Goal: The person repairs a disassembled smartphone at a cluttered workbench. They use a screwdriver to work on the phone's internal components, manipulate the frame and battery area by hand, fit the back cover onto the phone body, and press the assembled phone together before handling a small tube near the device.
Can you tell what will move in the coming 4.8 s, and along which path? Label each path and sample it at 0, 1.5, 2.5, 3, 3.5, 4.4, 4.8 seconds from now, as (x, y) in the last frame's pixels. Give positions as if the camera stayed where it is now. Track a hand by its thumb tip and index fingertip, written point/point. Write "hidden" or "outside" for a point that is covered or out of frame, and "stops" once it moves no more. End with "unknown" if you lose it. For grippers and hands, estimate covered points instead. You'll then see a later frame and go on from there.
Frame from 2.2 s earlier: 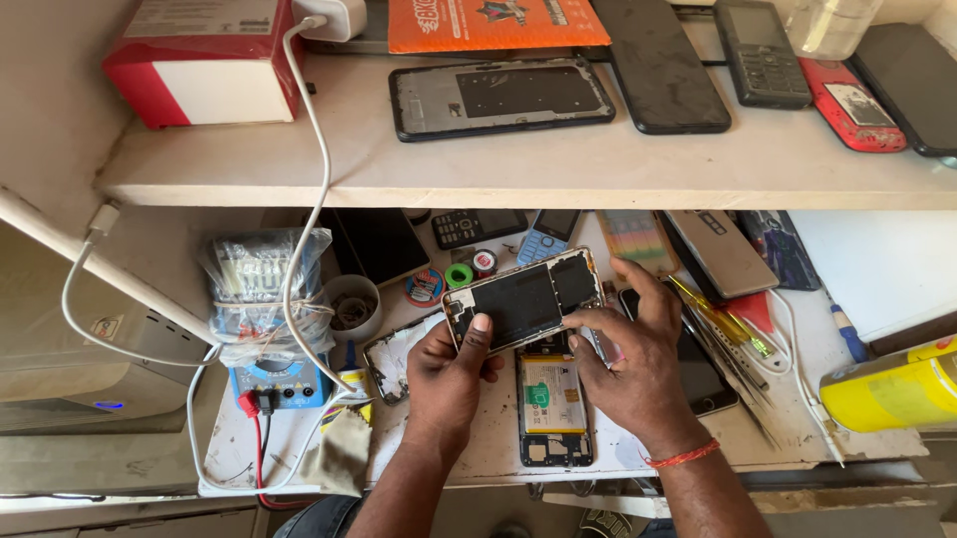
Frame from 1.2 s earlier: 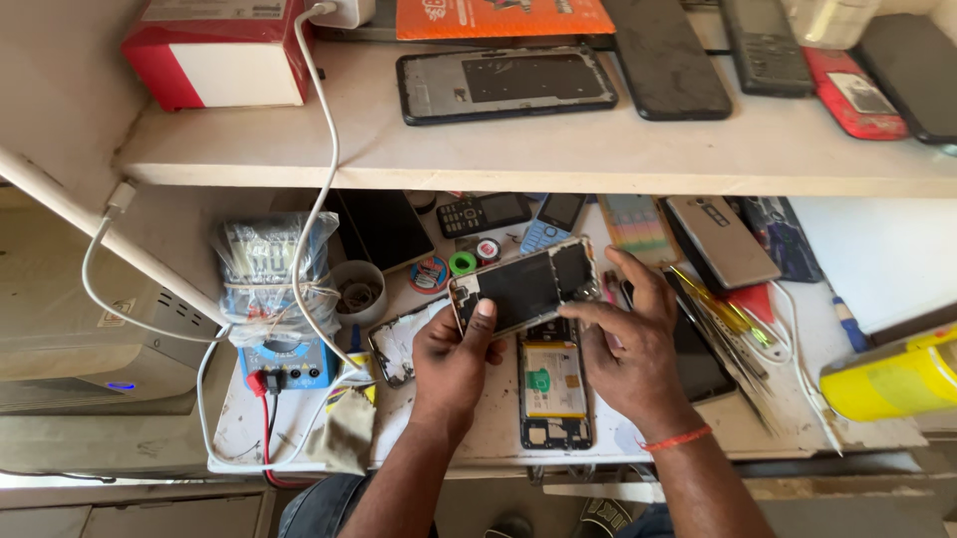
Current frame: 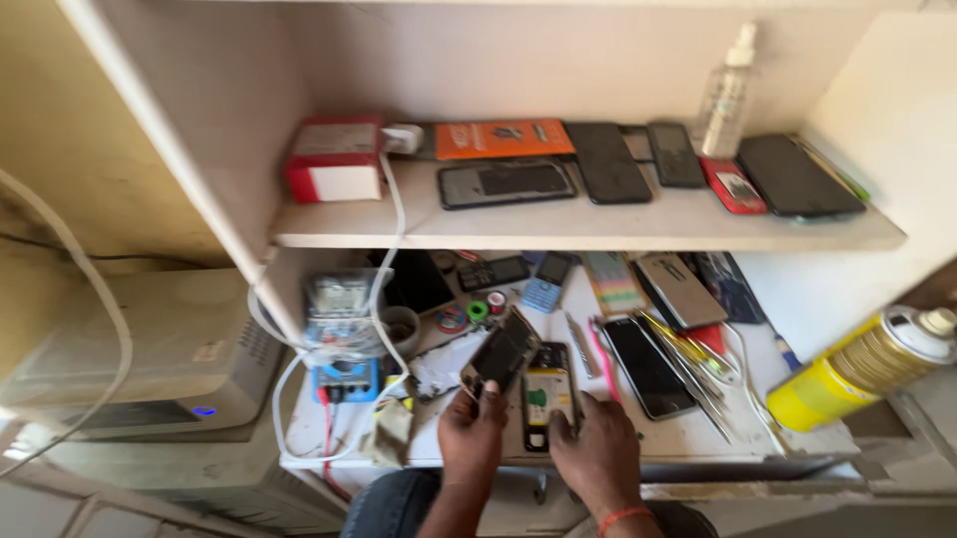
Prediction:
pink phone back cover: (501, 354) (499, 349) (512, 351) (511, 349) (525, 353) (512, 347) (523, 351)
smartphone body with yellow-edged battery: (547, 395) (550, 391) (555, 375) (555, 375) (563, 379) stops
left hand: (493, 383)/(502, 390) (489, 391)/(498, 397) (501, 395)/(508, 394) (498, 396)/(504, 391) (508, 399)/(513, 390) (500, 396)/(506, 394) (515, 402)/(516, 391)
right hand: (558, 414)/(576, 406) (553, 402)/(556, 413) (559, 392)/(560, 395) (551, 398)/(560, 394) (563, 397)/(564, 377) (587, 388)/(569, 370) (582, 387)/(571, 370)

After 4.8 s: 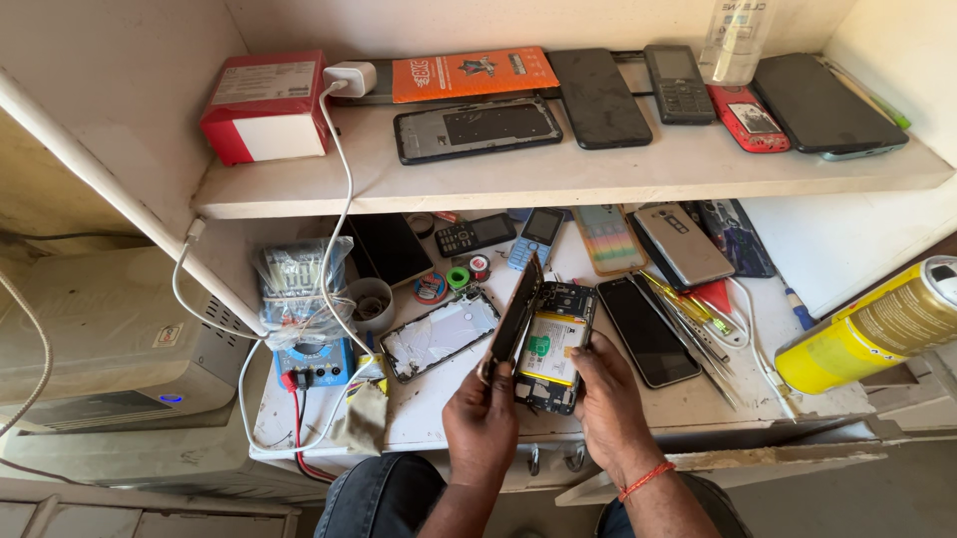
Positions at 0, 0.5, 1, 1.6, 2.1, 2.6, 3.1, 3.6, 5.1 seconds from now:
pink phone back cover: (514, 315) (526, 323) (545, 333) (552, 336) (561, 337) (549, 348) (536, 334) (526, 360) hidden
smartphone body with yellow-edged battery: (553, 347) (555, 343) (572, 341) (579, 336) hidden hidden hidden hidden (472, 347)
left hand: (506, 369)/(508, 357) (532, 378)/(523, 349) (551, 398)/(527, 363) (536, 382)/(530, 363) (539, 378)/(537, 361) (523, 361)/(538, 371) (521, 362)/(527, 372) (495, 340)/(513, 352) (460, 330)/(504, 339)
right hand: (577, 351)/(565, 333) (578, 344)/(563, 331) (581, 343)/(569, 325) (583, 342)/(560, 327) (566, 361)/(558, 334) (572, 357)/(552, 351) (563, 361)/(557, 382) (541, 395)/(549, 422) (475, 420)/(498, 389)

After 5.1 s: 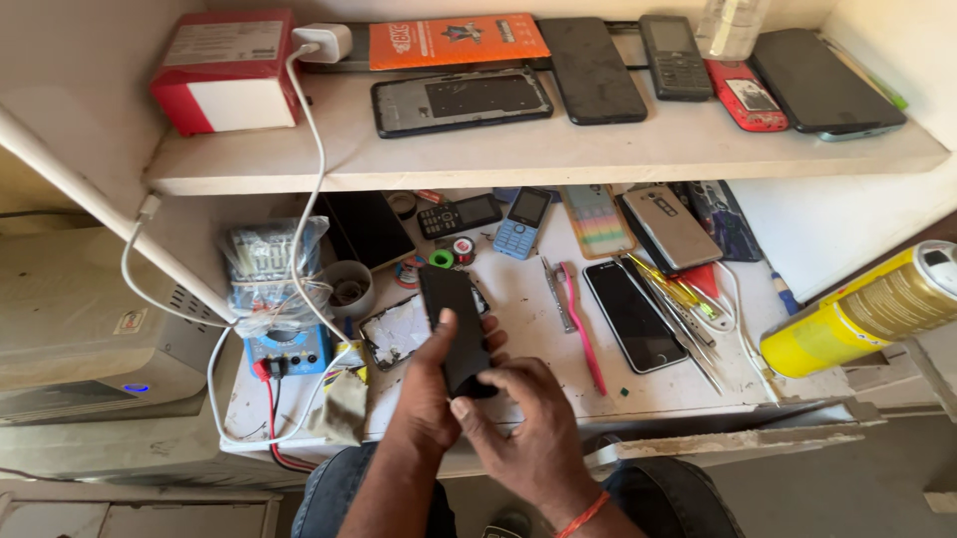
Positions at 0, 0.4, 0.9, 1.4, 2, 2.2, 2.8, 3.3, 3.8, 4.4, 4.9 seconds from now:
pink phone back cover: hidden hidden (472, 334) (472, 338) (471, 337) (467, 336) (473, 339) (473, 337) (477, 335) (455, 335) (402, 353)
smartphone body with yellow-edged battery: (456, 332) (437, 329) (488, 331) (521, 338) (526, 334) (535, 328) (519, 329) (516, 330) (507, 331) (463, 335) (412, 350)
left hand: (443, 315)/(489, 324) (396, 307)/(455, 308) (462, 323)/(498, 345) (455, 315)/(495, 320) (452, 315)/(492, 316) (446, 313)/(486, 318) (446, 318)/(487, 311) (453, 317)/(490, 325) (466, 317)/(496, 330) (443, 321)/(468, 347) (390, 339)/(420, 342)
right hand: (460, 406)/(483, 375) (449, 406)/(479, 383) (485, 386)/(503, 331) (538, 362)/(522, 342) (557, 360)/(537, 334) (566, 357)/(549, 328) (548, 363)/(536, 331) (543, 363)/(535, 329) (532, 367)/(527, 326) (450, 412)/(458, 349) (404, 439)/(422, 377)

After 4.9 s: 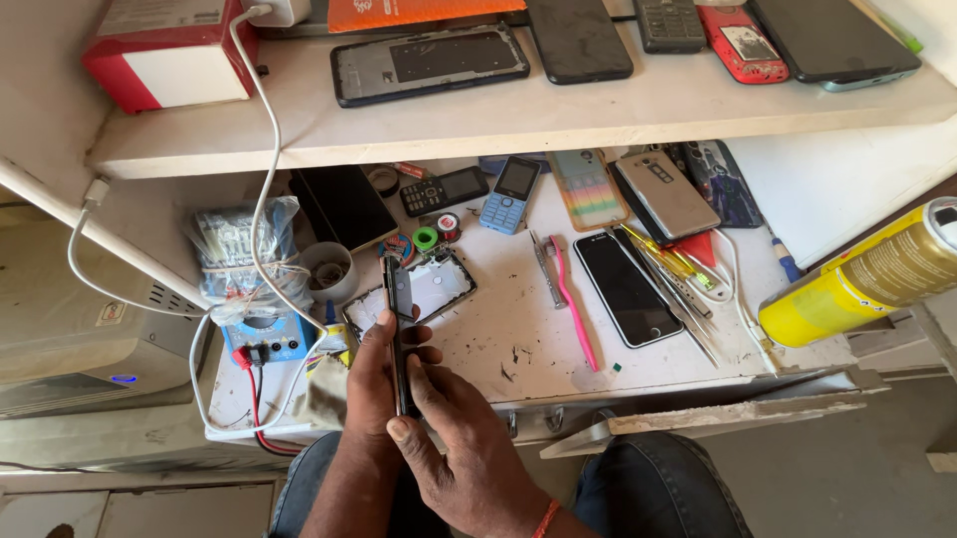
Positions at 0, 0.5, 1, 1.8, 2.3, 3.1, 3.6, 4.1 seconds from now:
pink phone back cover: (390, 335) (391, 335) (412, 320) (443, 298) (446, 299) (494, 322) (502, 340) (527, 295)
smartphone body with yellow-edged battery: (401, 332) (403, 332) (390, 324) (450, 295) (453, 297) hidden hidden hidden
left hand: (380, 321)/(412, 323) (377, 318)/(429, 329) (402, 339)/(431, 326) (419, 292)/(449, 291) (424, 300)/(448, 298) (464, 299)/(488, 299) (457, 290)/(495, 302) (483, 264)/(506, 289)
right hand: (392, 423)/(410, 358) (393, 423)/(414, 356) (395, 422)/(411, 363) (475, 363)/(472, 331) (465, 362)/(484, 359) (497, 347)/(509, 367) (505, 362)/(525, 394) (560, 286)/(535, 281)

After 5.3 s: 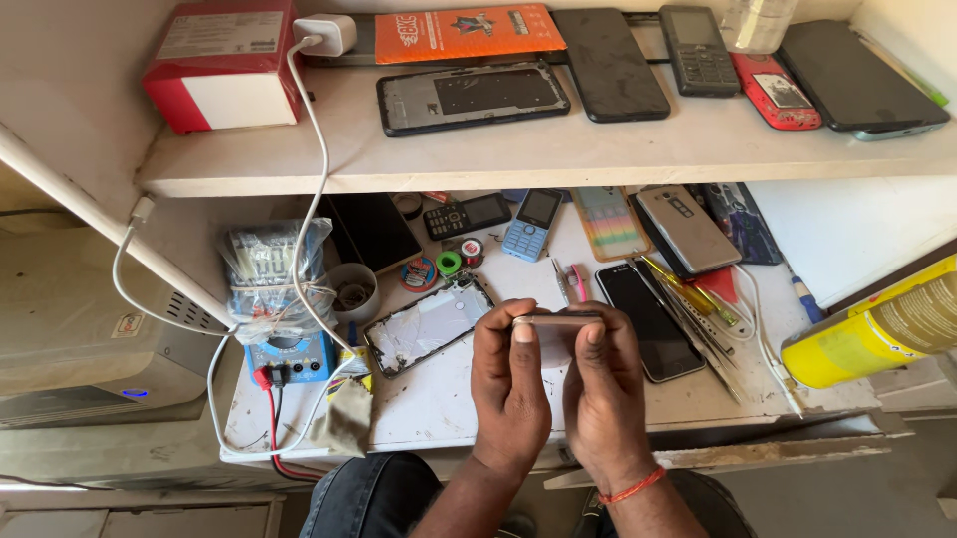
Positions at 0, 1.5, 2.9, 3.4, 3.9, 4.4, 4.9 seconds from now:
pink phone back cover: (556, 321) (536, 321) (498, 357) (474, 354) (470, 349) (495, 320) (515, 321)
smartphone body with yellow-edged battery: hidden hidden hidden (476, 346) (472, 342) (494, 334) (515, 327)
left hand: (525, 330)/(531, 304) (501, 309)/(513, 307) (463, 328)/(482, 319) (401, 316)/(444, 321) (369, 311)/(425, 319) (387, 300)/(463, 281) (467, 296)/(465, 295)
right hand: (598, 329)/(575, 312) (566, 336)/(549, 321) (498, 376)/(509, 347) (498, 376)/(506, 350) (507, 369)/(514, 345) (562, 336)/(550, 327) (613, 322)/(567, 311)

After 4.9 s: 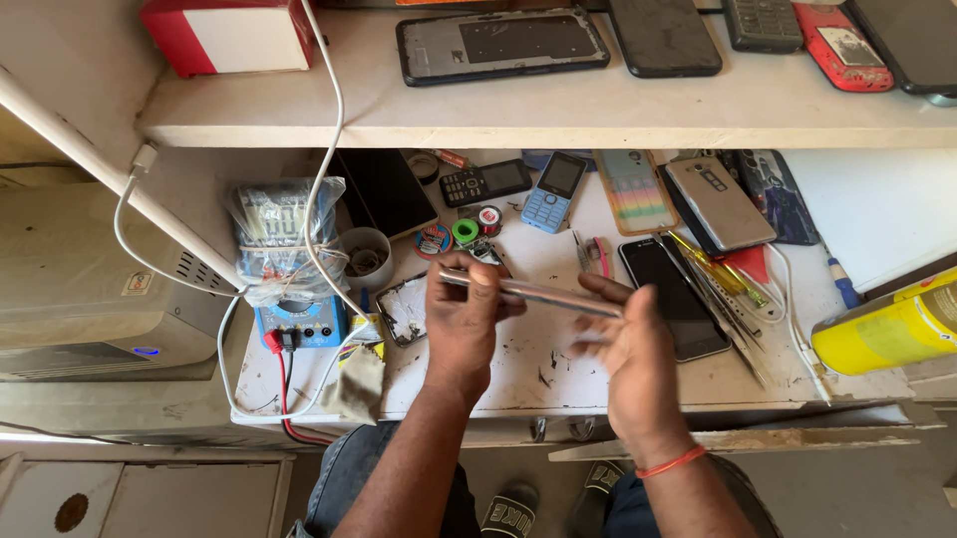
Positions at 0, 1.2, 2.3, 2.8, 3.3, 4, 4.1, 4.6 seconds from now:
pink phone back cover: (531, 294) (545, 291) (513, 311) (550, 301) (548, 303) hidden hidden hidden
smartphone body with yellow-edged battery: (531, 300) (542, 308) (507, 312) (541, 308) (539, 306) (540, 319) (541, 319) (533, 319)
left hand: (483, 266)/(480, 266) (506, 278)/(511, 280) (475, 263)/(469, 247) (472, 253)/(482, 240) (474, 255)/(483, 246) (471, 252)/(493, 256) (470, 251)/(494, 257) (457, 253)/(483, 246)
right hand: (635, 299)/(586, 286) (574, 310)/(583, 293) (542, 352)/(526, 313) (569, 319)/(539, 307) (567, 317)/(537, 304) (580, 318)/(539, 325) stops

